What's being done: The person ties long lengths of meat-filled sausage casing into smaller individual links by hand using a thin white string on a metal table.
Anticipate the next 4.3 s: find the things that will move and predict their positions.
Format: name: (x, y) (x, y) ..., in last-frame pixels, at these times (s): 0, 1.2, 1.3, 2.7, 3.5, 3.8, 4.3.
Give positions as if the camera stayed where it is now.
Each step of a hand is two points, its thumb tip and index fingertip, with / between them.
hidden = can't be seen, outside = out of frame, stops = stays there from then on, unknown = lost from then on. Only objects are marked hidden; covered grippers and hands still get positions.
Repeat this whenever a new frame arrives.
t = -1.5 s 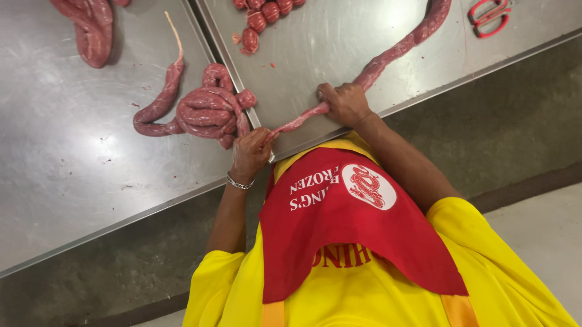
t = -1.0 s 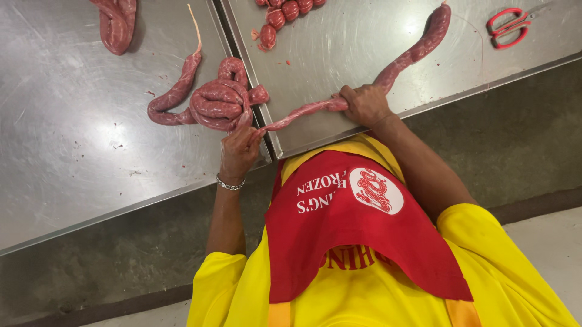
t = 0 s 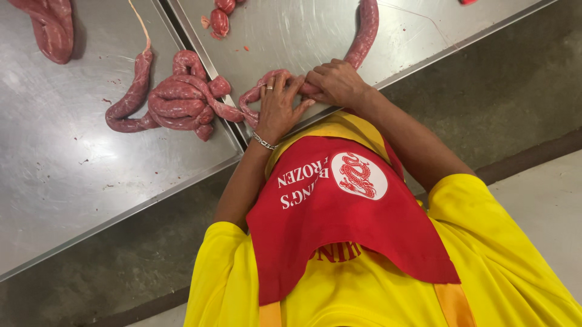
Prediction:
long meat-filled sausage casing: (253, 96) (214, 127) (213, 128) (218, 130) (206, 132) (213, 127) (219, 124)
thin white string: (423, 18) (383, 81) (390, 83) (349, 69) (374, 115) (398, 97) hidden
left hand: (312, 103)/(302, 78) (283, 129)/(264, 115) (285, 131)/(262, 111) (309, 87)/(297, 106) (288, 75)/(292, 92) (301, 101)/(301, 83) (297, 93)/(300, 104)
right hand: (307, 96)/(315, 81) (399, 87)/(400, 91) (416, 87)/(414, 96) (367, 126)/(356, 123) (362, 146)/(366, 154) (398, 133)/(394, 134) (334, 58)/(320, 43)

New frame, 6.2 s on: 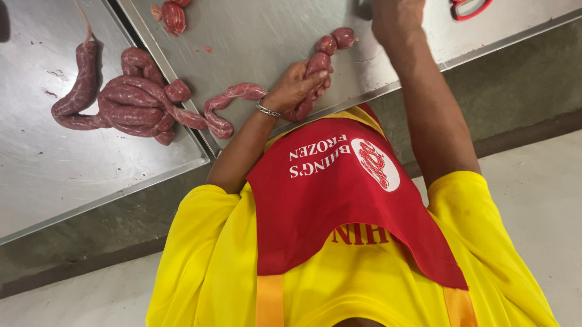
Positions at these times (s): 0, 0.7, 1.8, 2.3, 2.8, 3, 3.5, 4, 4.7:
long meat-filled sausage casing: (244, 91) (240, 98) (244, 92) (247, 93) (237, 100) (240, 103) (247, 99) stops
thin white string: hidden (450, 79) hidden (347, 91) (396, 121) (435, 125) hidden hidden (341, 88)
left hand: (326, 75)/(329, 75) (320, 64)/(323, 85) (311, 74)/(314, 78) (315, 64)/(316, 90) (307, 71)/(310, 84) (312, 59)/(320, 75) (316, 92)/(315, 93) (312, 84)/(309, 97) (318, 73)/(314, 82)
right hand: (377, 11)/(375, 5) (482, 94)/(471, 96) (420, 50)/(431, 23) (387, 104)/(378, 95) (423, 142)/(415, 147) (393, 136)/(395, 143) (393, 75)/(405, 25) (317, 80)/(285, 45) (348, 109)/(343, 87)

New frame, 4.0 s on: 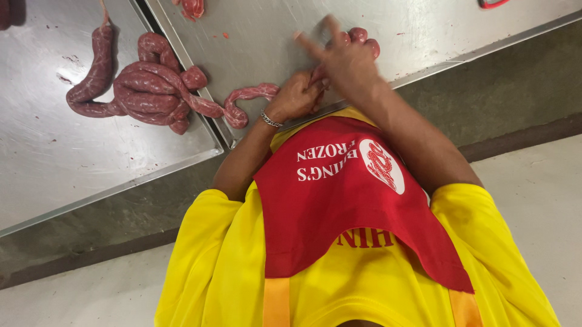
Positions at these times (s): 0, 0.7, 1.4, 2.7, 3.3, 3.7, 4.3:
long meat-filled sausage casing: (255, 92) (258, 95) (237, 97) (254, 98) (255, 96) (257, 97) (260, 96)
thin white string: hidden (357, 86) (404, 132) hidden (405, 87) (397, 113) (455, 90)
left hand: (326, 81)/(322, 93) (332, 70)/(327, 78) (311, 68)/(315, 73) (332, 59)/(331, 66) (326, 56)/(320, 84) (328, 62)/(314, 84) (331, 63)/(322, 85)
right hand: (331, 76)/(301, 39) (363, 109)/(359, 85) (420, 154)/(417, 158) (346, 33)/(330, 17) (428, 109)/(430, 92) (415, 127)/(415, 121) (425, 102)/(418, 101)

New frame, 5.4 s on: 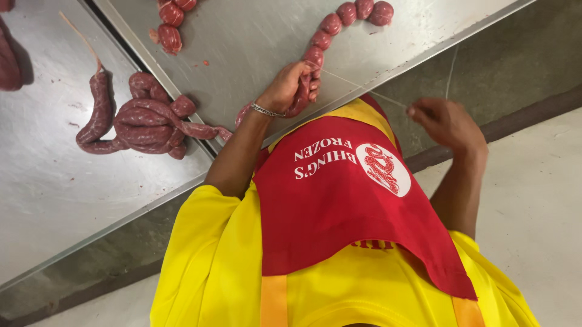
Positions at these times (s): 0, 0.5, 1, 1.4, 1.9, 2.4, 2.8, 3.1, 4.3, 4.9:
long meat-filled sausage casing: (244, 114) (242, 119) (249, 110) (254, 105) (255, 107) (257, 109) (259, 107) (257, 109) (252, 113) (260, 110)
thin white string: (391, 100) (394, 110) (405, 101) (416, 92) (432, 79) (421, 87) (387, 80) (356, 75) (407, 124) (446, 123)
left hand: (309, 68)/(313, 78) (306, 58)/(304, 71) (311, 68)/(318, 76) (316, 62)/(322, 67) (319, 61)/(319, 68) (318, 58)/(321, 66) (318, 61)/(318, 68) (322, 62)/(325, 72) (321, 63)/(321, 72) (325, 60)/(326, 72)
right hand: (411, 112)/(413, 111) (420, 114)/(414, 115) (375, 40)/(393, 0) (342, 82)/(309, 58) (413, 113)/(411, 108) (461, 84)/(455, 83) (330, 52)/(299, 33) (389, 84)/(381, 68) (437, 128)/(438, 134) (459, 117)/(459, 126)

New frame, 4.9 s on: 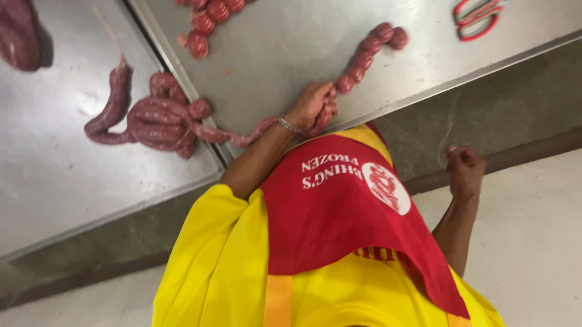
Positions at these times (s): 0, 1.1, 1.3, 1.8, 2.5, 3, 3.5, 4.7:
long meat-filled sausage casing: (265, 124) (265, 120) (263, 117) (262, 117) (261, 122) (263, 113) (259, 114) (278, 114)
thin white string: (441, 145) (379, 91) (361, 75) (392, 118) (370, 81) (401, 89) (449, 101) hidden
left hand: (329, 81)/(329, 92) (309, 65)/(339, 82) (326, 64)/(336, 71) (322, 69)/(328, 76) (330, 83)/(334, 89) (315, 62)/(341, 72) (325, 66)/(329, 75) (340, 82)/(338, 74)
right hand: (453, 140)/(453, 149) (353, 119)/(315, 100) (380, 97)/(377, 70) (418, 134)/(416, 133) (415, 58)/(434, 18) (357, 94)/(320, 73) (494, 119)/(489, 122) outside

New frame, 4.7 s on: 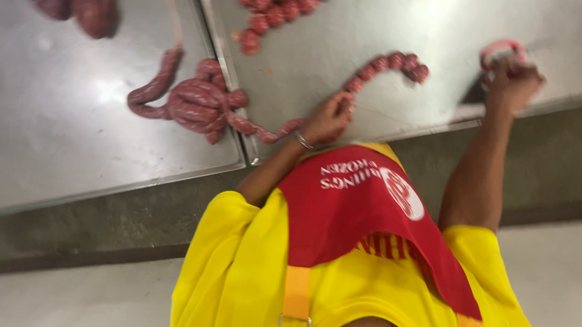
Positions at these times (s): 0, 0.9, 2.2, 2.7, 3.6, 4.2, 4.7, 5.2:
long meat-filled sausage casing: (290, 126) (251, 111) (295, 118) (297, 112) (330, 94) (283, 110) (282, 111) (287, 100)
thin white string: hidden (438, 86) hidden hidden (481, 85) (454, 110) (436, 94) (445, 88)
left hand: (352, 109)/(352, 102) (310, 120)/(300, 95) (299, 122)/(286, 115) (296, 116)/(290, 117) (326, 119)/(323, 93) (337, 106)/(328, 93) (337, 108)/(325, 100) (345, 79)/(339, 74)
right hand: (504, 66)/(511, 68) (369, 57)/(384, 29) (298, 124)/(289, 90) (301, 97)/(296, 68) (412, 91)/(426, 82) (494, 131)/(486, 135) (489, 88)/(488, 78) (481, 56)/(486, 40)

